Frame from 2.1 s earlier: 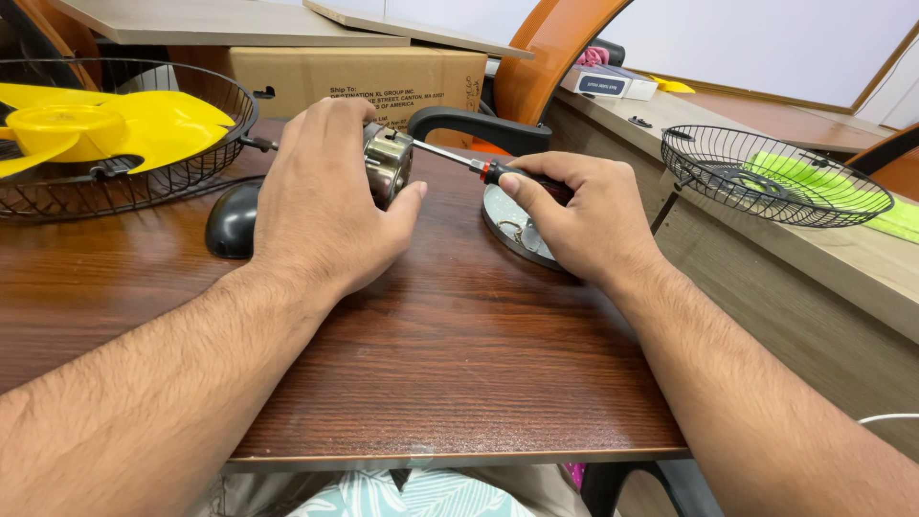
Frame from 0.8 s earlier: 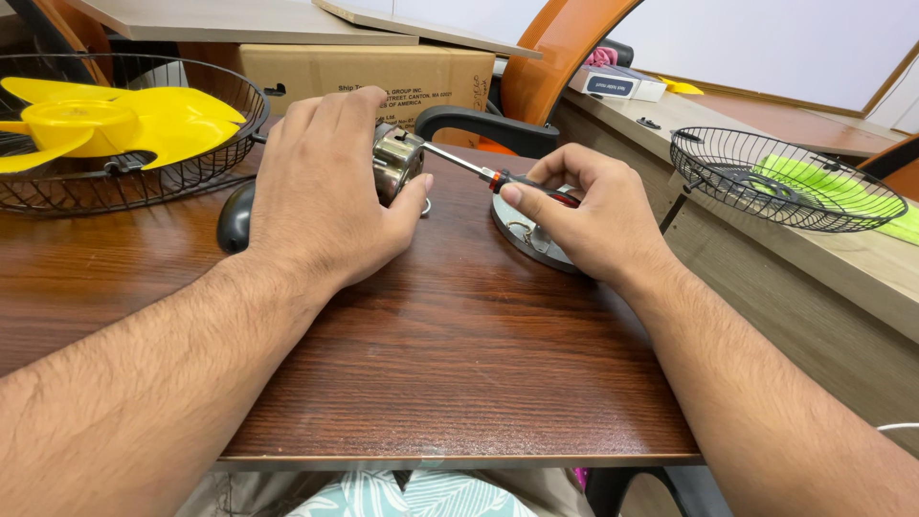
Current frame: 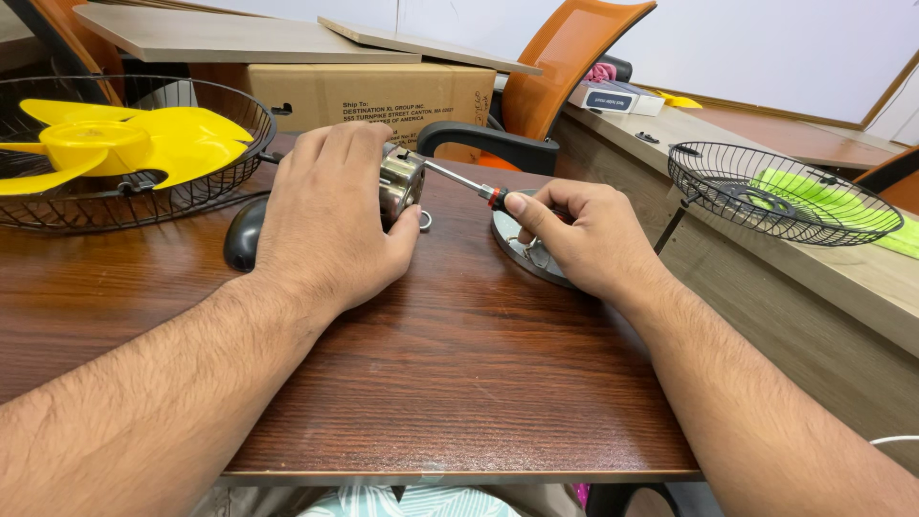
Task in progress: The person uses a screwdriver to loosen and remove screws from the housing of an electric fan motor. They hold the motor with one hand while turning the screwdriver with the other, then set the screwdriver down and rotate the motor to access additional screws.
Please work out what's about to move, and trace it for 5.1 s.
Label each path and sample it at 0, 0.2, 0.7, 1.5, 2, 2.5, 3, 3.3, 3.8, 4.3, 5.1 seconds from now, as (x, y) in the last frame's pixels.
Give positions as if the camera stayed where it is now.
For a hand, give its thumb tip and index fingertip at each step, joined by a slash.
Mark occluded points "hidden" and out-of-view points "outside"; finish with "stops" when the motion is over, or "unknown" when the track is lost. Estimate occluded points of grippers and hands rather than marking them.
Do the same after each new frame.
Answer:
left hand: (412, 214)/(382, 132) (409, 212)/(383, 129) (409, 212)/(384, 131) (407, 212)/(384, 135) (405, 215)/(384, 140) (404, 220)/(385, 147) (406, 219)/(385, 145) (409, 217)/(379, 137) (424, 192)/(375, 104) (411, 180)/(382, 101) (413, 188)/(386, 123)
right hand: (507, 208)/(526, 227) (505, 221)/(537, 219) (510, 216)/(539, 216) (507, 216)/(534, 214) (508, 206)/(523, 226) (512, 208)/(521, 229) (504, 226)/(522, 217) (503, 234)/(536, 210) (501, 227)/(533, 208) (509, 220)/(543, 214) (503, 223)/(535, 221)

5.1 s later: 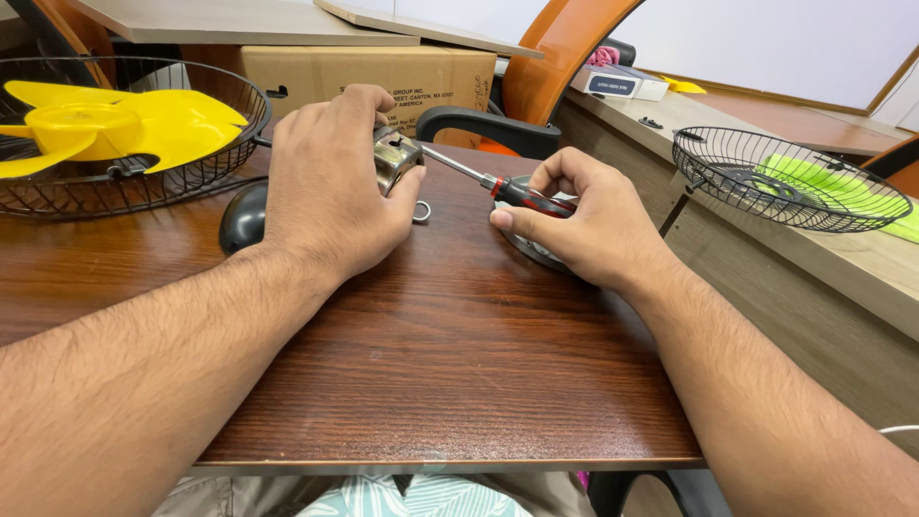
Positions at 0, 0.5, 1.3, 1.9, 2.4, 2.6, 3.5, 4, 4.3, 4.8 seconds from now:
left hand: (413, 175)/(385, 108) (412, 177)/(382, 114) (409, 201)/(379, 117) (405, 200)/(377, 126) (405, 196)/(378, 128) (407, 198)/(379, 127) (410, 192)/(380, 121) (408, 190)/(380, 124) (409, 191)/(380, 125) (402, 186)/(382, 94)
right hand: (504, 211)/(536, 209) (500, 222)/(531, 206) (501, 224)/(530, 215) (498, 211)/(515, 215) (496, 218)/(519, 212) (499, 208)/(517, 215) (501, 208)/(523, 208) (501, 206)/(524, 208) (499, 210)/(527, 205) (509, 184)/(526, 207)

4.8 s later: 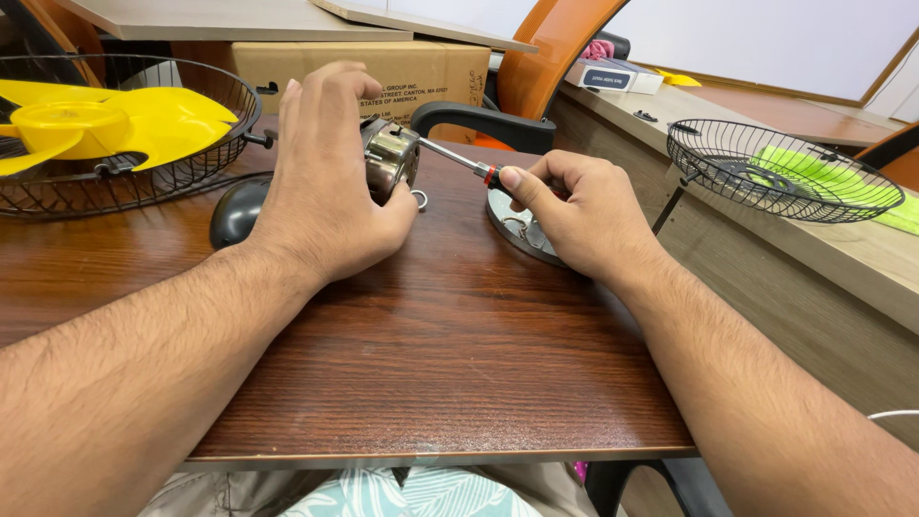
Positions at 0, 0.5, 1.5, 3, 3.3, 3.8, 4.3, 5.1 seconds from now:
red and black screwdriver: (490, 174) (488, 171) (585, 92) (500, 122) (511, 140) (492, 165) (509, 169) (512, 181)
left hand: (397, 183)/(375, 90) (403, 177)/(351, 98) (391, 177)/(380, 113) (387, 189)/(382, 110) (391, 191)/(376, 105) (386, 187)/(397, 117) (385, 181)/(374, 113) (389, 176)/(377, 111)
right hand: (504, 179)/(521, 202) (504, 174)/(521, 200) (557, 104)/(546, 125) (499, 141)/(505, 164) (514, 156)/(509, 165) (503, 176)/(522, 192) (529, 177)/(546, 189) (531, 189)/(551, 199)

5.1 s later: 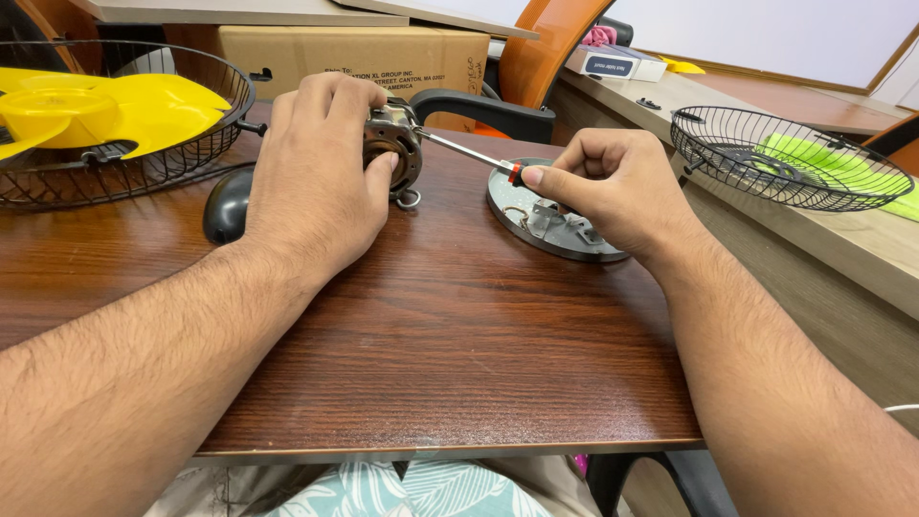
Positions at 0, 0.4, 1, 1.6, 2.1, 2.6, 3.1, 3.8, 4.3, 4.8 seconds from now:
red and black screwdriver: (513, 171) (516, 170) (511, 166) (507, 159) (509, 157) (505, 158) (507, 156) (505, 157) (509, 151) (522, 121)
left hand: (388, 166)/(375, 100) (386, 168)/(375, 99) (387, 169)/(376, 99) (402, 173)/(381, 96) (404, 176)/(379, 96) (409, 181)/(366, 89) (411, 193)/(369, 100) (406, 195)/(368, 97) (410, 198)/(352, 95) (405, 152)/(355, 86)
right hand: (532, 179)/(552, 188) (534, 176)/(553, 188) (528, 175)/(546, 185) (533, 151)/(542, 185) (523, 162)/(536, 182) (524, 159)/(534, 179) (528, 157)/(538, 184) (513, 184)/(545, 175) (529, 155)/(539, 179) (545, 125)/(553, 158)

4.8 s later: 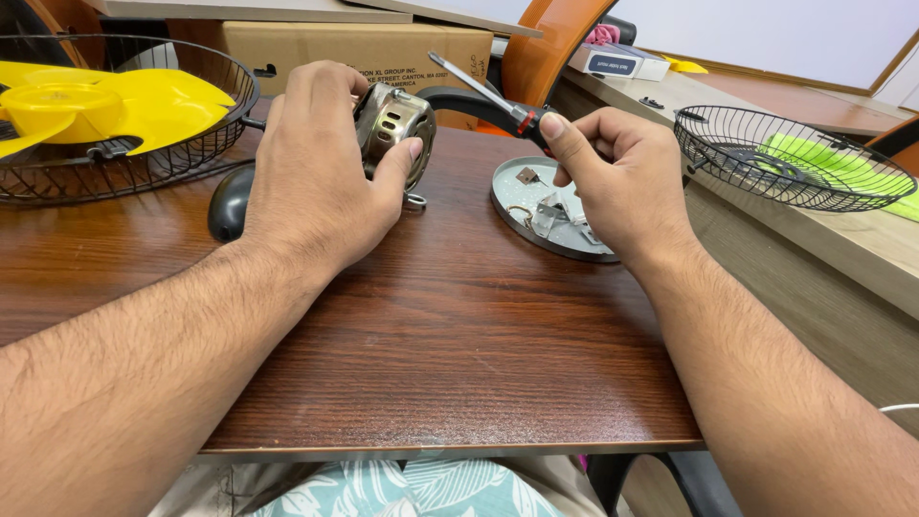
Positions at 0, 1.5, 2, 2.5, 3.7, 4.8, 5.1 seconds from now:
metal fan motor: (385, 136) (404, 137) (428, 154) (402, 160) (389, 144) (398, 138) (400, 137)
red and black screwdriver: (526, 119) (518, 138) (513, 138) (513, 132) (512, 146) (522, 114) (520, 120)
left hand: (408, 150)/(359, 83) (409, 159)/(357, 47) (433, 156)/(419, 91) (447, 177)/(380, 98) (443, 133)/(371, 97) (437, 183)/(380, 83) (434, 189)/(375, 80)
right hand: (549, 123)/(556, 157) (535, 142)/(551, 164) (529, 146)/(544, 166) (532, 139)/(546, 157) (535, 147)/(548, 161) (602, 90)/(607, 100) (608, 86)/(596, 125)

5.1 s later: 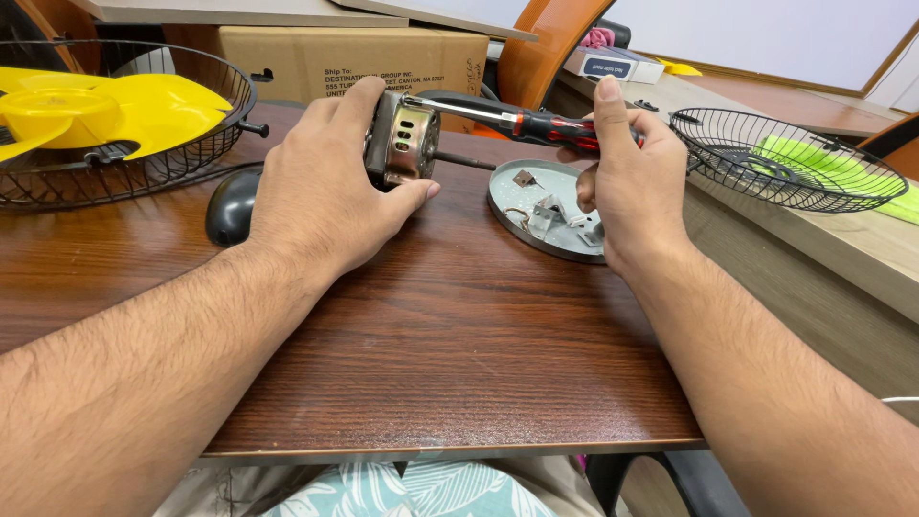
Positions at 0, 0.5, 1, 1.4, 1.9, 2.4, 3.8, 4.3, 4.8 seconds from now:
right hand: (602, 90)/(591, 128) (586, 109)/(591, 113) (602, 104)/(591, 123) (594, 109)/(585, 129) (602, 114)/(589, 129) (608, 114)/(595, 127) (604, 108)/(595, 119) (603, 103)/(592, 121) (606, 101)/(597, 116)

